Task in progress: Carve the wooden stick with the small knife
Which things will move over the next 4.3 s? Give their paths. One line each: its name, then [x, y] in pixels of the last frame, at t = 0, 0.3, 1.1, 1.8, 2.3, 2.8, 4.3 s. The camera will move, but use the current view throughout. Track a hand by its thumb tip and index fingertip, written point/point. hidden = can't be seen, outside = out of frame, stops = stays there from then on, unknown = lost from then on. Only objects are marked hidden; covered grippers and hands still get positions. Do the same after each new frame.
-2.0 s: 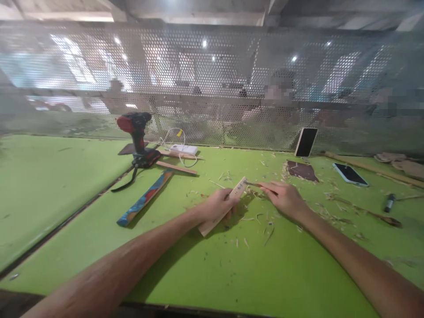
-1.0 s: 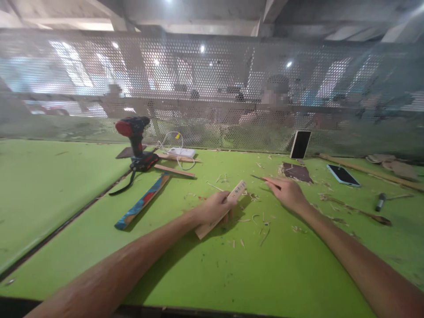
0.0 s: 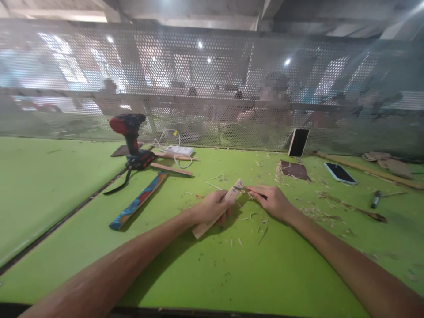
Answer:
flat wooden stick with printed characters: [218, 209] [218, 208] [219, 208] [218, 211] [219, 211] [219, 210] [225, 215]
small carving knife: [252, 192] [254, 190] [254, 189] [251, 192] [256, 188] [256, 186] [263, 182]
left hand: [235, 201]/[231, 207] [234, 201]/[230, 207] [235, 202]/[230, 208] [235, 204]/[229, 211] [235, 204]/[229, 210] [234, 204]/[230, 208] [240, 212]/[238, 214]
right hand: [252, 192]/[245, 188] [254, 190]/[247, 187] [253, 190]/[247, 188] [253, 191]/[246, 190] [254, 188]/[248, 188] [255, 186]/[249, 184] [260, 183]/[255, 181]

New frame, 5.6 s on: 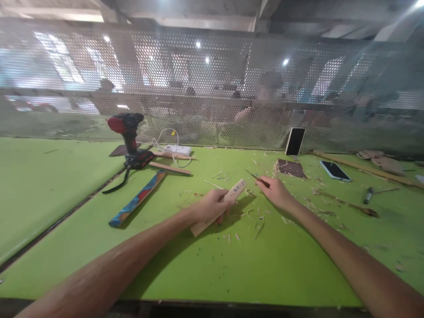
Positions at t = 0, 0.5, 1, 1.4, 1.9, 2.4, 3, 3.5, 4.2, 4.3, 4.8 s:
flat wooden stick with printed characters: [219, 208] [219, 209] [218, 208] [222, 205] [207, 198] [203, 197] stops
small carving knife: [259, 179] [260, 185] [259, 188] [260, 188] [250, 194] [240, 205] stops
left hand: [235, 203]/[233, 205] [235, 203]/[232, 206] [235, 203]/[233, 206] [234, 216]/[236, 201] [212, 202]/[214, 203] [219, 202]/[222, 203] [225, 199]/[229, 201] [228, 199]/[231, 202] [225, 198]/[230, 203] stops
right hand: [254, 182]/[255, 190] [254, 186]/[250, 189] [252, 188]/[255, 197] [254, 185]/[254, 194] [244, 194]/[241, 201] [238, 205]/[236, 210] [243, 202]/[232, 202] [245, 204]/[235, 203] stops

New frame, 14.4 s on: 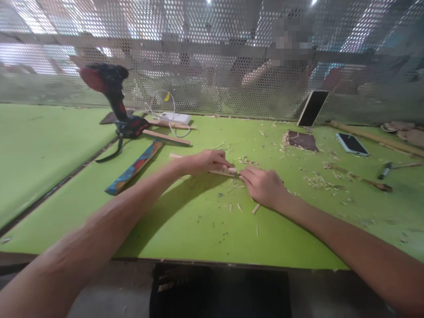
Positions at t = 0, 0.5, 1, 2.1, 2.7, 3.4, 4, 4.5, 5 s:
small carving knife: [244, 178] [250, 169] [244, 175] [243, 175] [249, 175] [243, 176] [243, 176] [251, 176] [241, 175]
left hand: [227, 167]/[233, 170] [229, 169]/[225, 168] [229, 178]/[219, 170] [229, 179]/[221, 171] stops
right hand: [243, 175]/[239, 178] [248, 168]/[242, 168] [252, 173]/[238, 173] [255, 174]/[239, 173] [260, 176]/[246, 174] [251, 175]/[239, 173] [252, 176]/[240, 173] [260, 175]/[249, 172] [245, 174]/[237, 174]

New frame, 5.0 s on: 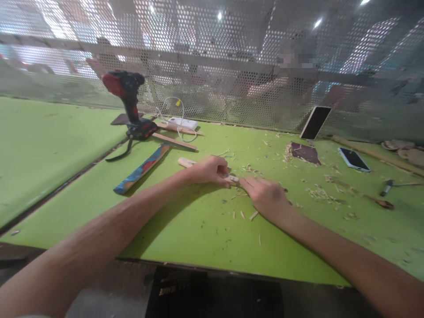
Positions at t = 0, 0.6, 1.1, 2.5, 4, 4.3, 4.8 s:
right hand: [249, 182]/[241, 182] [251, 184]/[243, 182] [251, 183]/[242, 182] [254, 184]/[240, 182] [248, 185]/[245, 190] [251, 186]/[247, 190] [244, 186]/[241, 190]

